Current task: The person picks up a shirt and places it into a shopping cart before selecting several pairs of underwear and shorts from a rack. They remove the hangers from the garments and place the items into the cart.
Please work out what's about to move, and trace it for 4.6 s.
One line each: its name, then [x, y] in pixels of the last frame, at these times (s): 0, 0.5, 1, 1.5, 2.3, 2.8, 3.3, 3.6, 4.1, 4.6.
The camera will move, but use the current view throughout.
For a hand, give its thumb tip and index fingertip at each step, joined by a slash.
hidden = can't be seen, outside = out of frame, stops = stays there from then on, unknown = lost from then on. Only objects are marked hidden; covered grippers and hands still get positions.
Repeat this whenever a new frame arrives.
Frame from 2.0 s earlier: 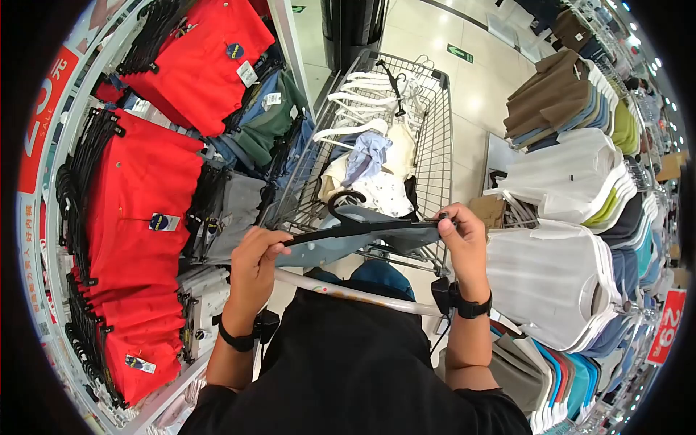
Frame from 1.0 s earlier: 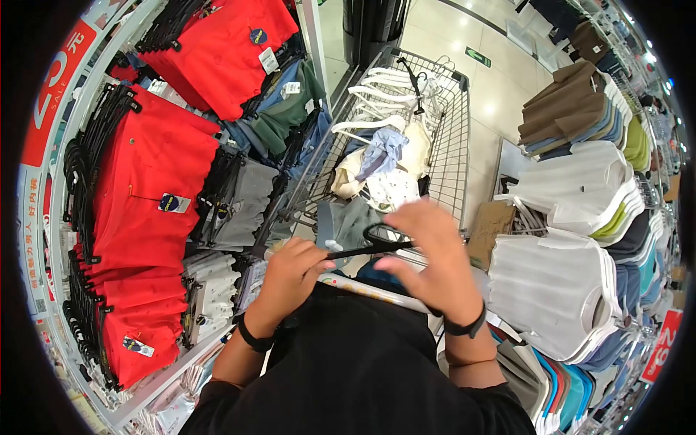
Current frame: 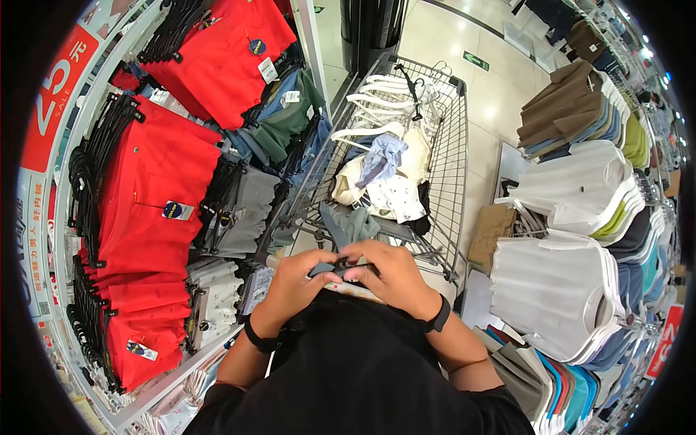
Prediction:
metal shopping cart: [391, 183] [391, 183] [391, 183] [391, 181] [371, 188] [365, 212] [368, 232] [357, 236] [357, 245] [352, 237]
gray-green underwear: [348, 228] [349, 234] [378, 170] [361, 221] stops
black clip hanger: [353, 264] [436, 225] [491, 235] [470, 123] hidden hidden hidden hidden hidden hidden
lavender patterned underwear: hidden hidden hidden hidden hidden hidden hidden hidden [255, 286] [254, 320]
black clip hanger: hidden hidden hidden hidden hidden hidden hidden hidden [248, 290] [250, 319]
lavender patterned underwear with black hanger: hidden hidden hidden hidden hidden hidden hidden hidden [257, 284] [257, 323]
left hand: [338, 277]/[334, 260] [358, 223]/[359, 215] [358, 200]/[356, 178] [296, 261]/[296, 256] [291, 264]/[290, 263] [284, 306]/[284, 295] [250, 325]/[253, 322] [243, 301]/[241, 298] [251, 301]/[252, 306] [242, 331]/[244, 336]
right hand: [351, 274]/[349, 255] [438, 233]/[448, 222] [506, 240]/[521, 233] [474, 155]/[499, 140] [361, 311]/[366, 284] [362, 319]/[376, 313] [367, 346]/[376, 340] [362, 356]/[365, 350] [362, 359]/[363, 352] [351, 368]/[354, 342]

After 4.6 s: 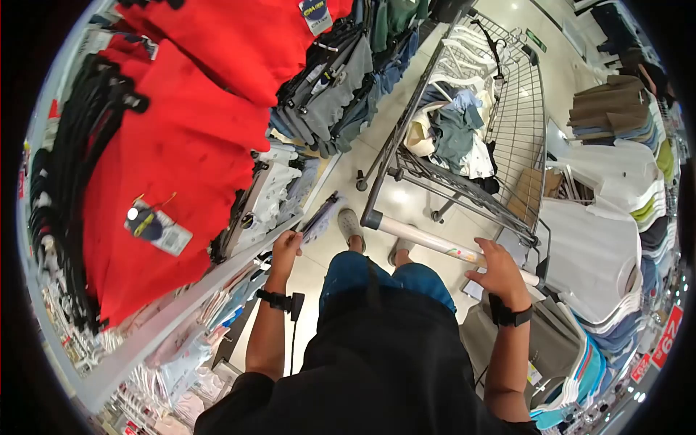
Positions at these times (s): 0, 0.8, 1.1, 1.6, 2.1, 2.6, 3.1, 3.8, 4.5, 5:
lavender patterned underwear: [320, 220] [323, 271] [342, 275] [428, 278] [489, 249] [514, 285] [496, 312] [459, 276] [414, 249] [428, 223]
black clip hanger: [315, 217] [361, 334] [407, 330] [528, 317] [545, 249] [526, 274] [501, 280] [461, 262] [512, 242] [590, 229]
lavender patterned underwear with black hanger: [324, 223] [355, 338] [396, 339] [419, 263] [347, 241] [299, 216] [304, 194] [312, 190] stops
left hand: [300, 234]/[300, 241] [288, 360]/[287, 365] [310, 333]/[317, 339] [326, 309]/[331, 324] [290, 256]/[291, 252] [289, 228]/[288, 229] [284, 198]/[284, 193] [306, 195]/[320, 191] [380, 232]/[379, 226] [581, 269]/[544, 238]
right hand: [470, 275]/[479, 241] [417, 323]/[421, 310] [459, 342]/[471, 335] [604, 306]/[597, 291] [600, 296]/[599, 283] [590, 318]/[593, 305] [563, 327]/[563, 318] [552, 303]/[554, 293] [588, 266]/[556, 252] [618, 232]/[601, 225]

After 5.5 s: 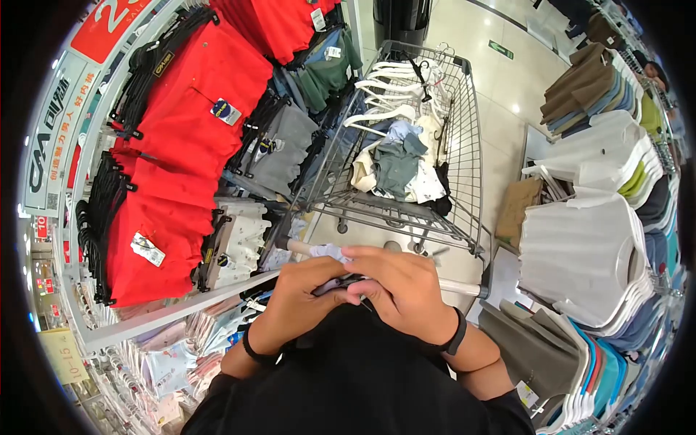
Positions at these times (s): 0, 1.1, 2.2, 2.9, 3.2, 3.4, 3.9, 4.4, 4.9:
metal shopping cart: [408, 158] [408, 158] [418, 158] [409, 153] [409, 154] [414, 162] [417, 172] [417, 186] [426, 221]
lavender patterned underwear: [328, 263] [368, 94] [418, 182] stops
black clip hanger: [353, 283] [536, 331] [476, 106] hidden hidden hidden hidden hidden hidden
left hand: [360, 301]/[352, 270] outside [310, 251]/[312, 251] [312, 254]/[314, 253] [317, 258]/[319, 253] [307, 257]/[317, 250] [271, 198]/[277, 200] [296, 196]/[294, 195] [304, 189]/[296, 186]
right hand: [352, 287]/[358, 269] [557, 307]/[562, 298] [489, 128]/[502, 113] [472, 271]/[495, 240] [487, 277]/[497, 264] [491, 279]/[497, 267] [491, 288]/[496, 279] [496, 293]/[509, 287] [492, 311]/[512, 304]

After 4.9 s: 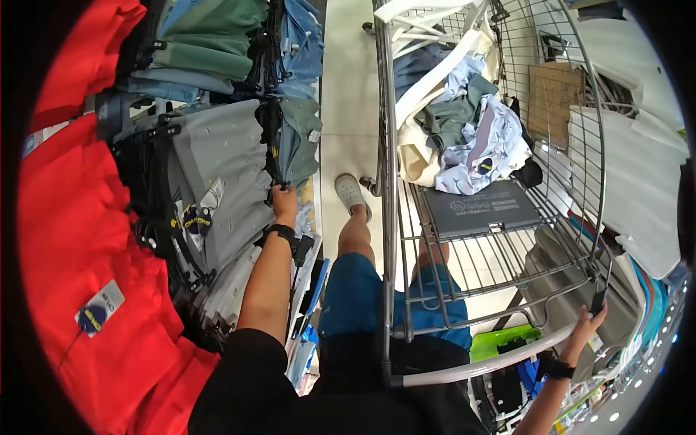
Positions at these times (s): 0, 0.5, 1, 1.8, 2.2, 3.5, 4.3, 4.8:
metal shopping cart: [484, 174] [484, 176] [485, 177] [541, 148] stops
gray-green underwear: [298, 141] [299, 140] [305, 142] [355, 192] [428, 294] [382, 270] [396, 231] [461, 114]
black clip hanger: [273, 144] [274, 142] [277, 140] [306, 326] outside outside [624, 392] hidden
left hand: [291, 185]/[278, 184] [300, 180]/[285, 185] [301, 175]/[305, 178] outside outside outside unknown

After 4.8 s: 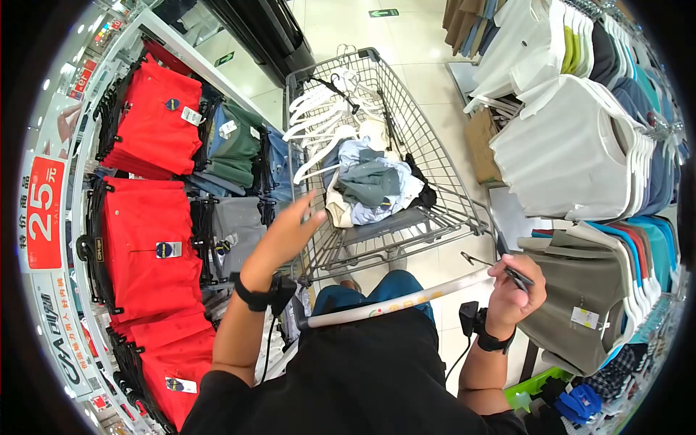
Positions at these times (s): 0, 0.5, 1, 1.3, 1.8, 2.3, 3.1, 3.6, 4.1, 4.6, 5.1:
metal shopping cart: [372, 174] [372, 174] [357, 173] [359, 171] [357, 167] [347, 172] [349, 177] [354, 177] [348, 181] [355, 172] [355, 172]
gray-green underwear: [370, 182] [370, 182] [370, 182] [370, 182] [370, 182] [370, 182] [370, 182] [361, 179] [350, 182] [296, 262] [264, 356]
black clip hanger: [500, 266] [457, 213] [366, 107] [366, 107] [356, 103] [354, 117] [349, 131] [337, 139] [310, 170] [161, 294] [168, 416]
left hand: [321, 216]/[313, 196] [309, 284]/[299, 270] [308, 284]/[302, 276] [308, 285]/[301, 276] [306, 284]/[300, 272] [307, 285]/[301, 273] [301, 288]/[294, 275] [299, 287]/[293, 276] [300, 288]/[294, 279] [283, 308]/[264, 287] [266, 385]/[256, 384]
right hand: [522, 304]/[507, 257] [512, 151]/[499, 147] [383, 152]/[396, 138] [387, 184]/[401, 172] [376, 135]/[384, 132] [371, 135]/[376, 141] [372, 170]/[379, 168] [382, 166]/[385, 161] [366, 174]/[369, 171] [331, 252]/[333, 246] [327, 351]/[325, 336]

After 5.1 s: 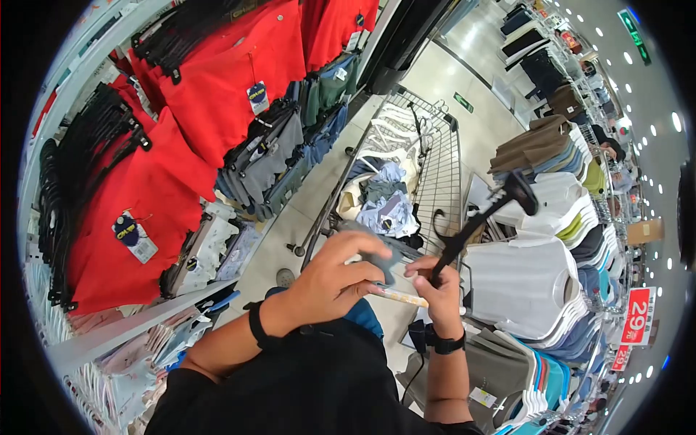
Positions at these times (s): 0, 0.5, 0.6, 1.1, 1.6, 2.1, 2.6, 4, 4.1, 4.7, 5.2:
gray-green underwear: [372, 256] [399, 288] [413, 285] [435, 301] [442, 305] [448, 290] [453, 290] [392, 270] [393, 267] [354, 252] [406, 249]
black clip hanger: [473, 226] [531, 288] [499, 268] [461, 257] [559, 295] [568, 298] [581, 301] [513, 256] [513, 256] [471, 228] [455, 219]
left hand: [377, 281]/[382, 273] [426, 282]/[422, 276] [439, 278]/[433, 275] [450, 292]/[446, 264] [464, 300]/[468, 288] [463, 314]/[472, 299] [465, 319]/[489, 311] [430, 251]/[397, 241] [435, 249]/[405, 241] [359, 224]/[349, 222] [322, 209]/[322, 209]
right hand: [409, 281]/[412, 270] [524, 277]/[502, 206] [466, 240]/[510, 209] [448, 238]/[475, 213] [468, 313]/[460, 276] [494, 299]/[492, 288] [479, 307]/[492, 297] [429, 274]/[423, 247] [400, 284]/[405, 247] [407, 237]/[399, 230] [481, 225]/[461, 213]

